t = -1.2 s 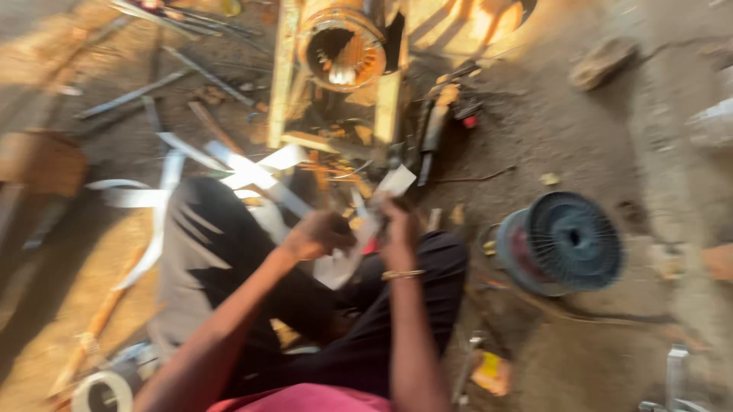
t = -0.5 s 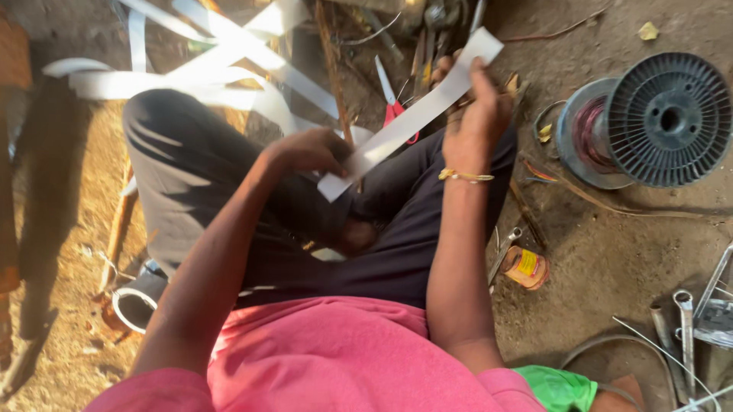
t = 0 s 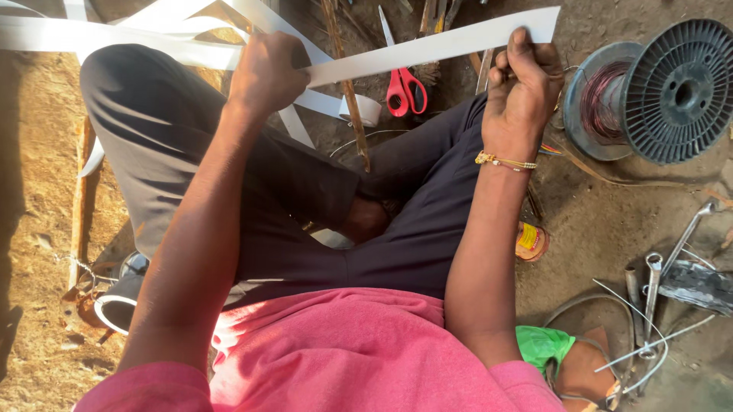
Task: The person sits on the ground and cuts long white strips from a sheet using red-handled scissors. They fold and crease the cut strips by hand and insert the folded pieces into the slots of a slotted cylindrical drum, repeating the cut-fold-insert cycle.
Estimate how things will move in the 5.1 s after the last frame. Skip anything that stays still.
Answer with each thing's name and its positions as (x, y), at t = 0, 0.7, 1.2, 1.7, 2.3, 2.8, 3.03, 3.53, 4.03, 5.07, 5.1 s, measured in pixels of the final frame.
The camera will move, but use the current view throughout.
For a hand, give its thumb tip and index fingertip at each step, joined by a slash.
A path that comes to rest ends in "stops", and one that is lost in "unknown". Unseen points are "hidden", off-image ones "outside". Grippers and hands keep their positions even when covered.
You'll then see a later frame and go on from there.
long white strip: (429, 49) (403, 109) (343, 60) (367, 67) (386, 114) (395, 145) (398, 149) (392, 153) (392, 150) outside outside
left hand: (301, 74)/(304, 66) (397, 66)/(389, 18) (344, 36)/(332, 35) (350, 44)/(344, 24) (364, 46)/(370, 31) (365, 48)/(372, 41) (364, 46)/(369, 47) (362, 43)/(360, 50) (357, 46)/(358, 53) outside outside
right hand: (521, 34)/(522, 35) (443, 57)/(417, 31) (331, 72)/(358, 30) (341, 64)/(364, 38) (373, 64)/(383, 54) (376, 64)/(385, 68) (371, 64)/(381, 68) (367, 66)/(374, 70) (367, 69)/(367, 68) outside outside

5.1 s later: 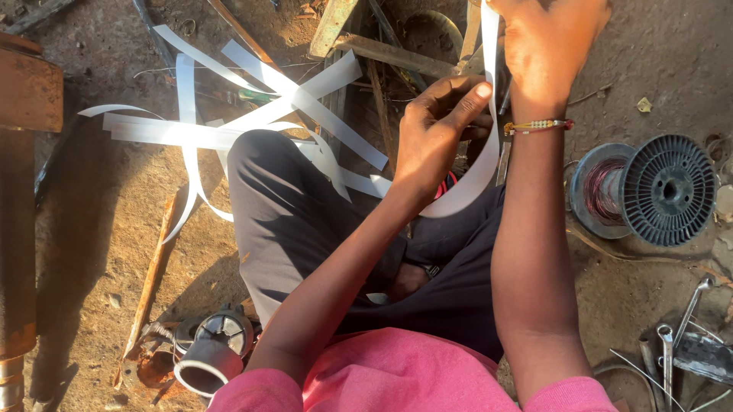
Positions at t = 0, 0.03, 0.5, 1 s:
long white strip: (490, 137) (490, 137) (491, 145) (504, 125)
left hand: (482, 88)/(485, 83) (483, 88)/(486, 84) (487, 89)/(490, 75) (501, 85)/(495, 50)

